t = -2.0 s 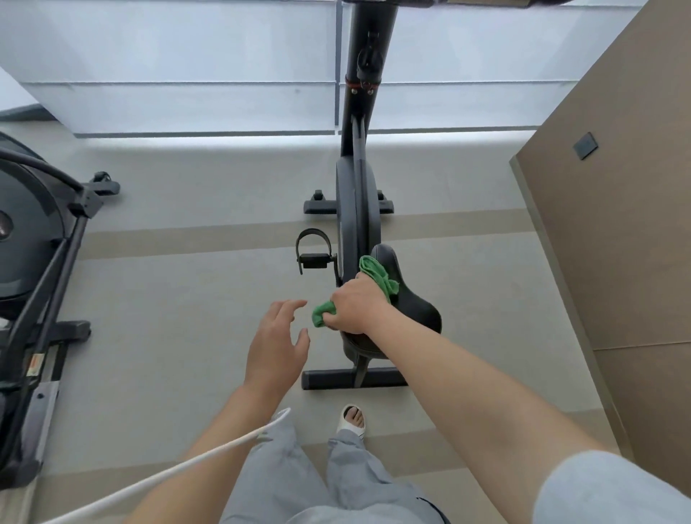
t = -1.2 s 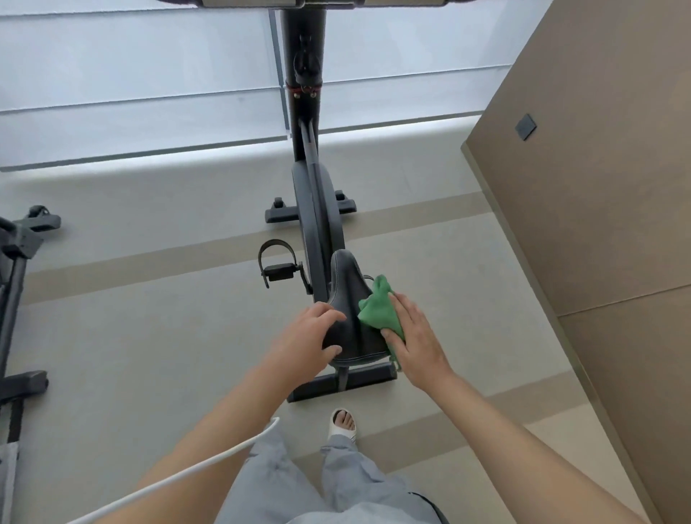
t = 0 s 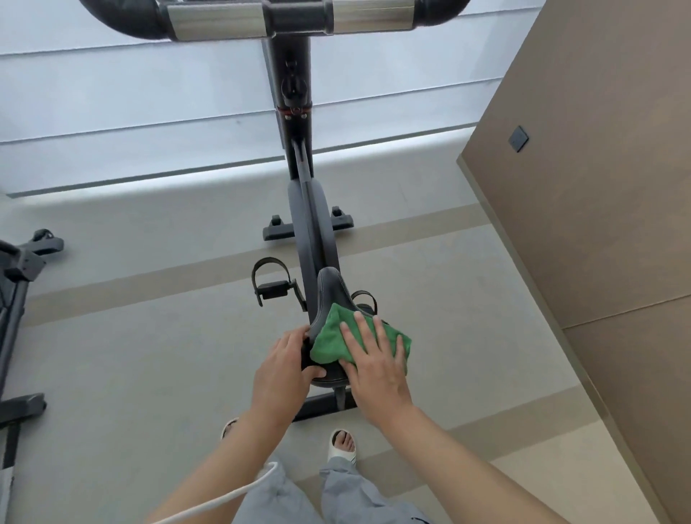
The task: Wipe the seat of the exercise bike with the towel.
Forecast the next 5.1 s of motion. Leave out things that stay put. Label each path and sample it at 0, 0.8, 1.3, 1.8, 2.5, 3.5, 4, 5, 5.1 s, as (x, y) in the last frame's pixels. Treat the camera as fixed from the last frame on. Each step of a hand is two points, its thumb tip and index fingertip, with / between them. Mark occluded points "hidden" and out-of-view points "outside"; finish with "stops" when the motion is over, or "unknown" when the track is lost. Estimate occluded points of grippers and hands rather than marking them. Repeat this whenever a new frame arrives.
green towel: (354, 337) (347, 316) (328, 291) (329, 307) (316, 278) (321, 273) (378, 346) (347, 365) (332, 358)
left hand: (321, 368)/(309, 326) (322, 366)/(314, 340) (322, 366)/(312, 347) (323, 366)/(313, 348) (322, 365)/(313, 346) (320, 366)/(312, 348) (324, 367)/(312, 349) (273, 354)/(291, 344) (265, 352)/(283, 342)
right hand: (345, 361)/(346, 324) (343, 337)/(340, 305) (323, 306)/(326, 273) (333, 324)/(330, 295) (313, 287)/(318, 263) (314, 281)/(327, 258) (377, 369)/(376, 330) (327, 395)/(316, 361) (304, 390)/(295, 358)

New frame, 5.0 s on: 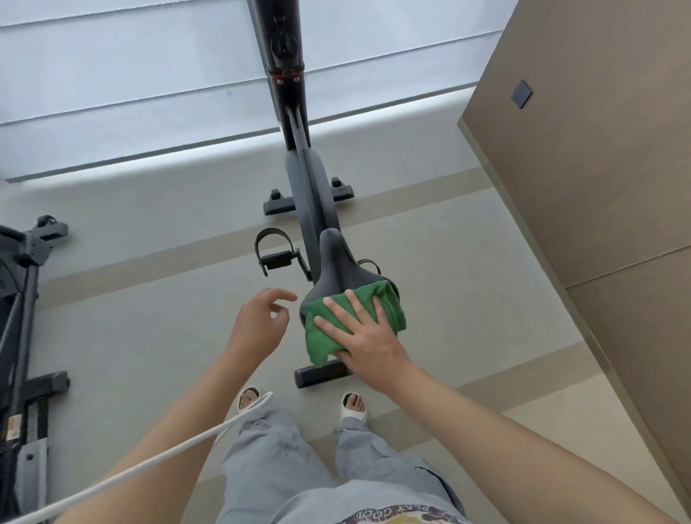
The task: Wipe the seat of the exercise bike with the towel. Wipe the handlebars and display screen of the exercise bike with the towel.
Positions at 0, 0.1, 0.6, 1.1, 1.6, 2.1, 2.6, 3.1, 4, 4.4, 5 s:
green towel: (352, 319) (337, 314) (325, 284) (236, 254) (52, 179) outside outside outside outside outside outside
left hand: (280, 311)/(296, 301) (272, 309)/(288, 299) (228, 303)/(248, 296) (209, 279)/(208, 252) (11, 172)/outside outside outside outside outside outside outside
right hand: (334, 347)/(322, 316) (312, 344)/(301, 315) (289, 316)/(297, 306) (240, 266)/(231, 239) (58, 183)/(31, 133) outside (3, 33)/outside outside outside outside outside

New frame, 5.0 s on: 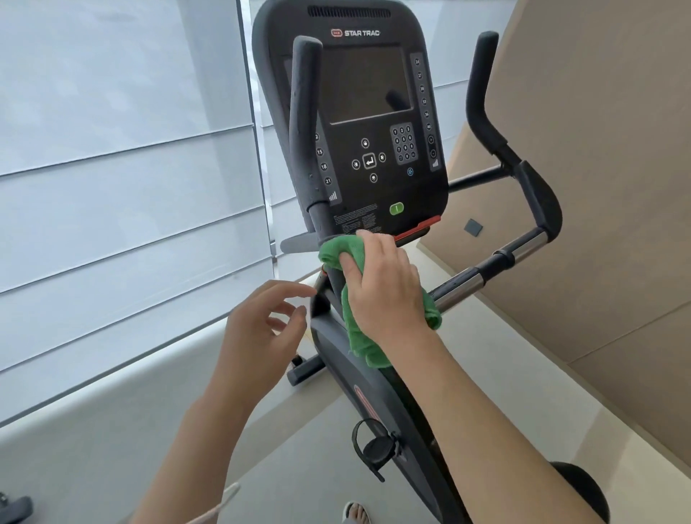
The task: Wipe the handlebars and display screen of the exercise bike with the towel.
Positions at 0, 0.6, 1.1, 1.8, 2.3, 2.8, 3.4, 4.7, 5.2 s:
green towel: (362, 294) (375, 326) (363, 289) (356, 311) (347, 277) (375, 317) (352, 264) (343, 149) (283, 76)
left hand: (299, 312)/(316, 298) (318, 292)/(335, 278) (301, 283)/(319, 270) (255, 301)/(275, 291) (270, 304)/(293, 296) (344, 312)/(353, 292) (340, 297)/(332, 275) (289, 203)/(291, 202) (285, 169)/(285, 162)
right hand: (345, 254)/(357, 241) (383, 341)/(385, 298) (336, 254)/(358, 232) (339, 322)/(339, 274) (322, 272)/(307, 229) (373, 318)/(393, 279) (341, 212)/(349, 225) (344, 128)/(347, 89) (264, 56)/(274, 22)

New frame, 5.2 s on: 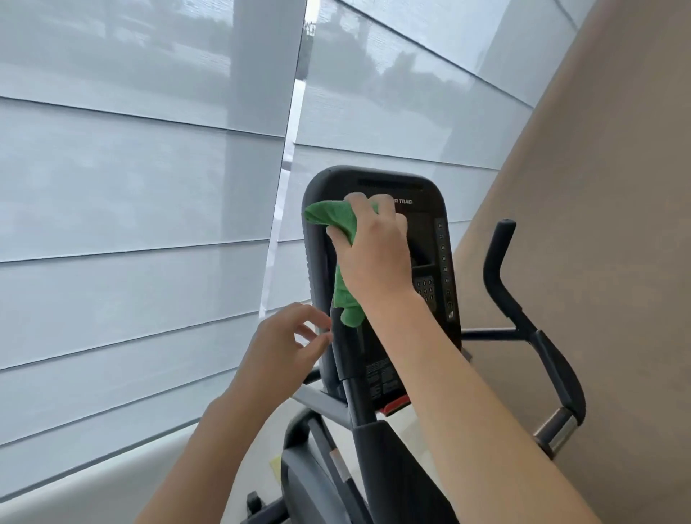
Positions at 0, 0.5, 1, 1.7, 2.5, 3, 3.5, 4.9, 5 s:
green towel: (343, 246) (357, 237) (354, 246) (352, 265) (355, 283) (362, 424) (350, 419) (354, 407) (360, 398)
left hand: (329, 333)/(333, 330) (330, 338)/(333, 331) (331, 354)/(338, 332) (301, 380)/(319, 368) (273, 402)/(294, 398) (284, 385)/(305, 381) (281, 393)/(302, 388) (288, 386)/(312, 388) (292, 380)/(317, 382)
right hand: (331, 229)/(344, 202) (341, 199)/(356, 221) (324, 219)/(347, 226) (335, 292)/(332, 276) (350, 283)/(349, 261) (351, 429)/(343, 418) (385, 437)/(331, 408) (353, 383)/(340, 380) (370, 370)/(358, 364)

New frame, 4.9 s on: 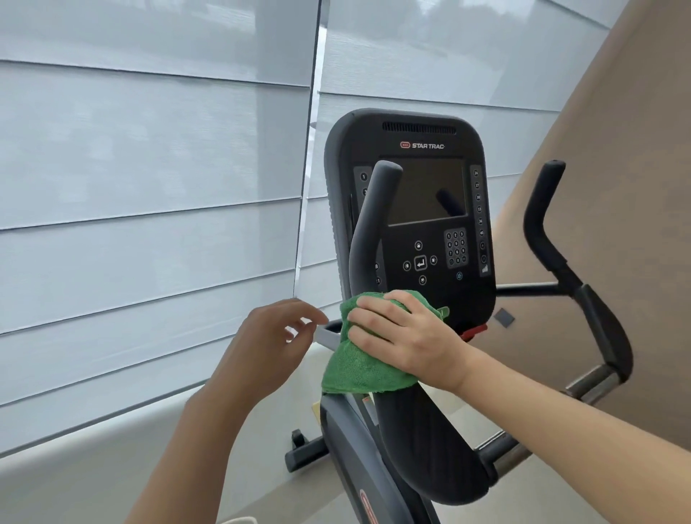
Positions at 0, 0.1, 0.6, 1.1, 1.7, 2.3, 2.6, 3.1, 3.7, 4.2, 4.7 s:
green towel: (369, 348) (375, 340) (382, 240) (385, 298) (365, 308) (378, 245) (394, 311) (380, 269) (373, 320) (404, 395) (448, 459)
left hand: (306, 326)/(327, 328) (309, 320)/(331, 322) (333, 279)/(357, 279) (299, 278)/(324, 278) (319, 289)/(343, 289) (366, 233)/(395, 168) (369, 236)/(406, 172) (362, 228)/(401, 174) (366, 256)/(392, 213) (379, 349)/(397, 343) (401, 410)/(417, 393)
right hand: (369, 326)/(357, 323) (386, 314)/(374, 309) (359, 275)/(387, 222) (404, 311)/(385, 273) (371, 324)/(361, 306) (379, 257)/(398, 214) (401, 294)/(394, 257) (389, 262)/(377, 214) (396, 343)/(370, 300) (400, 436)/(371, 403) (453, 506)/(411, 469)

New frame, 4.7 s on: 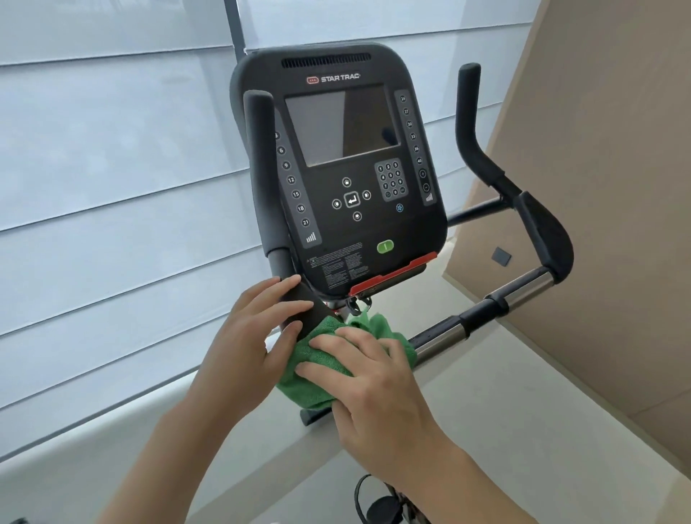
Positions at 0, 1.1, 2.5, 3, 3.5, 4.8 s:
green towel: (337, 357) (310, 300) (301, 301) (291, 356) (306, 319) (304, 307)
left hand: (295, 322)/(312, 306) (267, 276)/(290, 267) (271, 267)/(271, 274) (268, 273)/(268, 279) (263, 278)/(268, 286) (262, 272)/(270, 286)
right hand: (339, 394)/(301, 369) (309, 295)/(321, 296) (286, 277)/(321, 271) (274, 377)/(296, 334) (304, 260)/(319, 305) (301, 294)/(323, 295)

